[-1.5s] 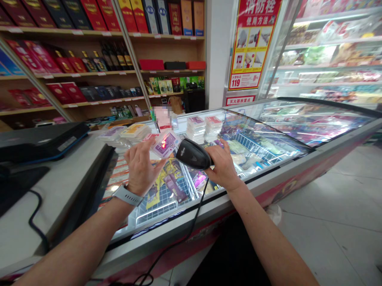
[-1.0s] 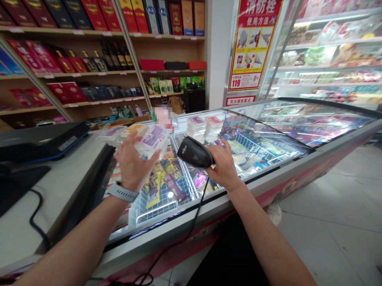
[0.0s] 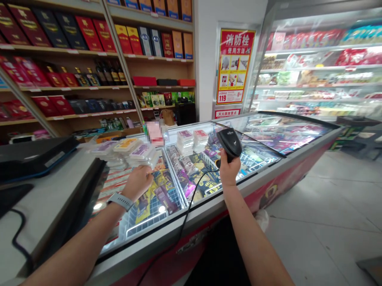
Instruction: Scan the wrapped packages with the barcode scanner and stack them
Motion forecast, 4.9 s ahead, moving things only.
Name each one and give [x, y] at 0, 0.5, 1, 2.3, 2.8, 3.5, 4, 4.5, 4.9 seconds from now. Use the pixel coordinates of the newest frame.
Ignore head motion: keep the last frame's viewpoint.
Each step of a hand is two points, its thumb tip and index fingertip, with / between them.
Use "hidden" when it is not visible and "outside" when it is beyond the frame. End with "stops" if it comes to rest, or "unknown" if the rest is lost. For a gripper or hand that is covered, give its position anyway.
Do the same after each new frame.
black barcode scanner: [230, 143] [248, 148] [248, 150] [188, 173] [187, 174] [191, 172] [192, 171] [194, 171] [196, 172]
purple-label wrapped package: [186, 135] [186, 135] [185, 135] [154, 167] [155, 167] [143, 154] [143, 147] stops
left hand: [151, 173]/[153, 174] [180, 150]/[171, 140] [185, 134]/[183, 129] [148, 178]/[151, 153] [148, 177]/[151, 154] [144, 167]/[135, 147] [143, 156]/[140, 141] unknown
right hand: [222, 151]/[223, 149] [242, 152]/[240, 152] [243, 153]/[239, 154] [197, 181]/[191, 172] [197, 182]/[192, 173] [200, 180]/[196, 170] [202, 180]/[198, 170] [203, 180]/[200, 170] [204, 182]/[202, 170]

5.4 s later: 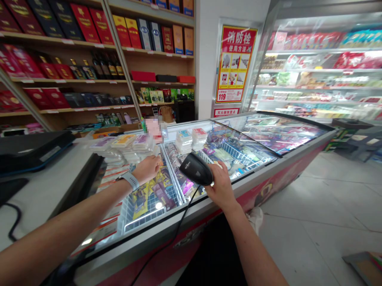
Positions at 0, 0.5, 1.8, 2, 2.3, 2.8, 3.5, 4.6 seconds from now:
black barcode scanner: [196, 170] [210, 162] [235, 158] [237, 159] [238, 159] [236, 158] [220, 160] [180, 175]
blue-label wrapped package: [184, 135] [184, 135] [184, 135] [184, 135] [184, 135] [184, 135] [175, 144] [154, 160]
left hand: [164, 167]/[164, 163] [175, 152]/[173, 152] [174, 135]/[166, 120] [176, 133]/[167, 122] [171, 129]/[166, 126] [180, 134]/[176, 134] [169, 146]/[168, 148] [149, 166]/[149, 165]
right hand: [205, 179]/[202, 168] [213, 173]/[214, 165] [225, 167]/[225, 163] [225, 167]/[226, 163] [225, 167]/[227, 163] [226, 166]/[226, 162] [218, 171]/[221, 161] [190, 181]/[185, 172]

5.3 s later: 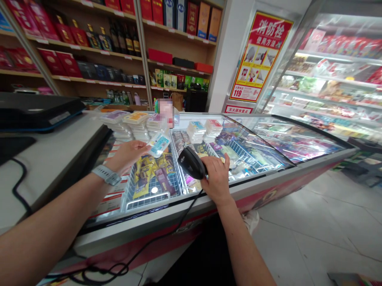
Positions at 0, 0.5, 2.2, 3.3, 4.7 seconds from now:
black barcode scanner: [192, 163] [194, 162] [252, 152] [202, 159] [200, 161]
blue-label wrapped package: [159, 145] [147, 148] [145, 148] hidden hidden
blue-label wrapped package: [197, 126] [197, 126] [195, 129] [167, 139] hidden
left hand: [155, 147]/[150, 150] [139, 142]/[137, 143] [189, 129]/[185, 130] [158, 141]/[158, 141] unknown
right hand: [203, 172]/[199, 162] [204, 171]/[200, 161] [243, 160]/[246, 154] [210, 170]/[208, 160] [210, 172]/[206, 161]

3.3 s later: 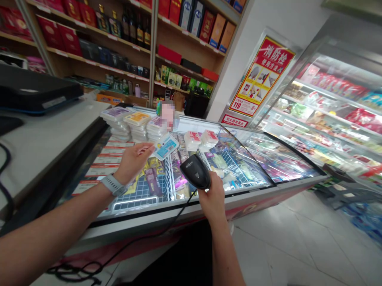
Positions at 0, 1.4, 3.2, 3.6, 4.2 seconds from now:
black barcode scanner: [196, 172] [194, 173] [234, 175] [231, 174] [198, 172]
blue-label wrapped package: [166, 147] hidden [148, 149] [148, 149] hidden
red-label wrapped package: [193, 137] [193, 137] [193, 137] [193, 138] [168, 147]
right hand: [201, 183]/[201, 174] [201, 185]/[199, 174] [228, 184]/[232, 175] [226, 184]/[229, 176] [205, 185]/[205, 173]

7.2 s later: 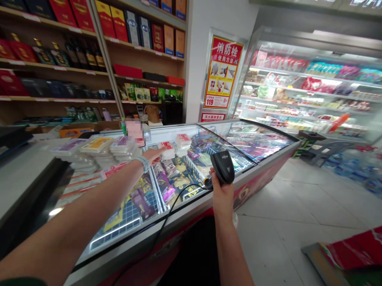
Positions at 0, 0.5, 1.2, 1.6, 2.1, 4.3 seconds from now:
black barcode scanner: [223, 167] [221, 167] [182, 163] [165, 169] [162, 169] [175, 168]
red-label wrapped package: [167, 147] [158, 150] [139, 155] [133, 156] [134, 147] hidden
right hand: [213, 173]/[213, 169] [212, 173]/[212, 170] [185, 175]/[186, 167] [176, 180]/[172, 170] [173, 179]/[170, 169] [182, 179]/[181, 173]

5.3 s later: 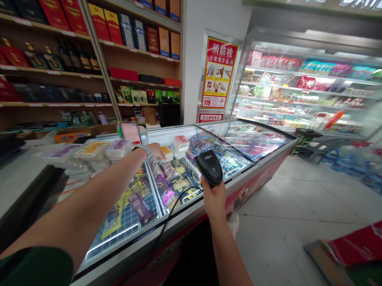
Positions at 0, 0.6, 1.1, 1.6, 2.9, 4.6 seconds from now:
black barcode scanner: [209, 168] [196, 168] [173, 173] [168, 173] [173, 173] [196, 169]
yellow-label wrapped package: [165, 151] [154, 151] [138, 156] [141, 158] [107, 172] [108, 171]
left hand: [166, 151]/[163, 148] [149, 162]/[152, 142] [125, 157]/[143, 145] [131, 154]/[146, 147] [116, 176]/[86, 178] [158, 152]/[156, 154]
right hand: [203, 176]/[207, 170] [194, 180]/[197, 171] [181, 184]/[179, 174] [177, 184]/[175, 175] [181, 184]/[180, 176] [195, 180]/[198, 172]

